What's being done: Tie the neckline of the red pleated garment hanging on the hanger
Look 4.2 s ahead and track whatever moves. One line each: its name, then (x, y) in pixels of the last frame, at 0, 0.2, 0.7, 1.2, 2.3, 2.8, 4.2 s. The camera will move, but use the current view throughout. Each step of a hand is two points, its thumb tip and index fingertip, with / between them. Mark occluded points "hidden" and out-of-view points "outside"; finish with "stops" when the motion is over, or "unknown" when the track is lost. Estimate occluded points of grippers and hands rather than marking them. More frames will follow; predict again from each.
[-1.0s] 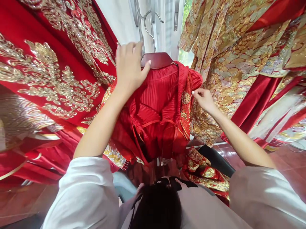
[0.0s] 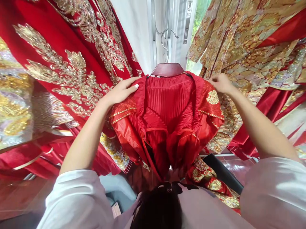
red pleated garment with gold embroidery: (166, 121) (167, 118) (166, 115) (168, 114) (167, 112) (169, 112) (171, 107)
left hand: (142, 86)/(145, 81) (141, 88)/(144, 78) (143, 70)/(137, 83) (140, 72)/(133, 84) (145, 129)/(145, 131) (166, 140)/(162, 136) (165, 151)/(167, 153)
right hand: (207, 80)/(205, 82) (199, 90)/(194, 74) (193, 71)/(194, 78) (197, 77)/(198, 84) (187, 128)/(193, 133) (181, 129)/(185, 132) (166, 145)/(168, 148)

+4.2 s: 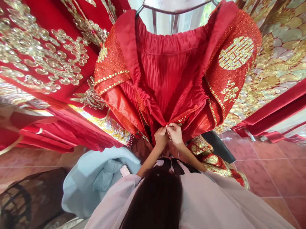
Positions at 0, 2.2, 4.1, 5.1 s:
red pleated garment with gold embroidery: (175, 80) (174, 86) (175, 84) (175, 87)
left hand: (165, 130)/(167, 132) (166, 121)/(165, 120) (168, 121)/(168, 124) (151, 110)/(155, 109)
right hand: (167, 126)/(168, 129) (165, 112)/(163, 117) (165, 99)/(164, 108) (173, 113)/(172, 117)

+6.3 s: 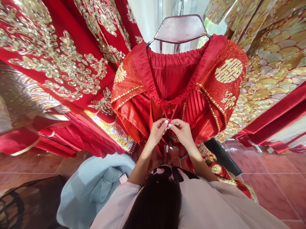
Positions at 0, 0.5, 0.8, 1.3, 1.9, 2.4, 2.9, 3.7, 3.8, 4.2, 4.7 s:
left hand: (169, 119)/(171, 122) (168, 119)/(166, 125) (171, 120)/(169, 123) (172, 118)/(168, 124) (175, 117)/(174, 121) (136, 96)/(137, 102) (165, 97)/(160, 96) (149, 75)/(146, 78) (145, 74)/(141, 77) (146, 82)/(143, 81) (176, 77)/(181, 72)
right hand: (168, 125)/(168, 125) (175, 122)/(175, 120) (169, 116)/(174, 113) (169, 118)/(169, 114) (177, 118)/(177, 117) (211, 92)/(215, 97) (180, 96)/(178, 89) (188, 83)/(191, 89) (192, 82)/(195, 88) (189, 90)/(191, 92) (170, 80)/(165, 84)

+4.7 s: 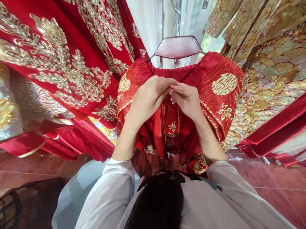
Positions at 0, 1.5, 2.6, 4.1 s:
left hand: (172, 91)/(177, 86) (175, 93)/(176, 96) (169, 86)/(169, 91) (165, 90)/(167, 91)
right hand: (167, 93)/(163, 95) (173, 89)/(167, 88) (171, 92)/(169, 93) (170, 90)/(168, 90)

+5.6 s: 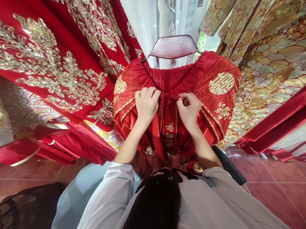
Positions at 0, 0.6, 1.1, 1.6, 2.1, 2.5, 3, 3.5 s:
red pleated garment with gold embroidery: (173, 107) (173, 108) (173, 109) (171, 107) (174, 106) (175, 106) (174, 102) (176, 101)
left hand: (156, 95)/(160, 97) (153, 95)/(154, 96) (148, 91)/(153, 90) (134, 53)/(126, 69) (140, 73)/(130, 79) (137, 56)/(131, 70) (133, 126)/(130, 120) (140, 142)/(138, 131)
right hand: (181, 99)/(177, 98) (190, 88)/(189, 100) (198, 84)/(192, 93) (216, 54)/(230, 69) (217, 61)/(211, 59) (212, 50)/(208, 59) (165, 118)/(165, 115) (148, 112)/(148, 114)

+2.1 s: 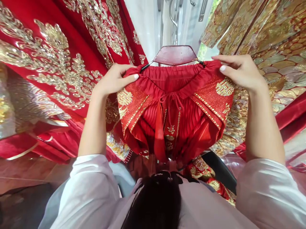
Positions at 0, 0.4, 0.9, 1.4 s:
left hand: (142, 77)/(133, 82) (141, 61)/(134, 73) (132, 127)/(130, 122) (138, 144)/(137, 133)
right hand: (215, 70)/(209, 68) (210, 60)/(207, 68) (164, 121)/(164, 118) (148, 113)/(148, 116)

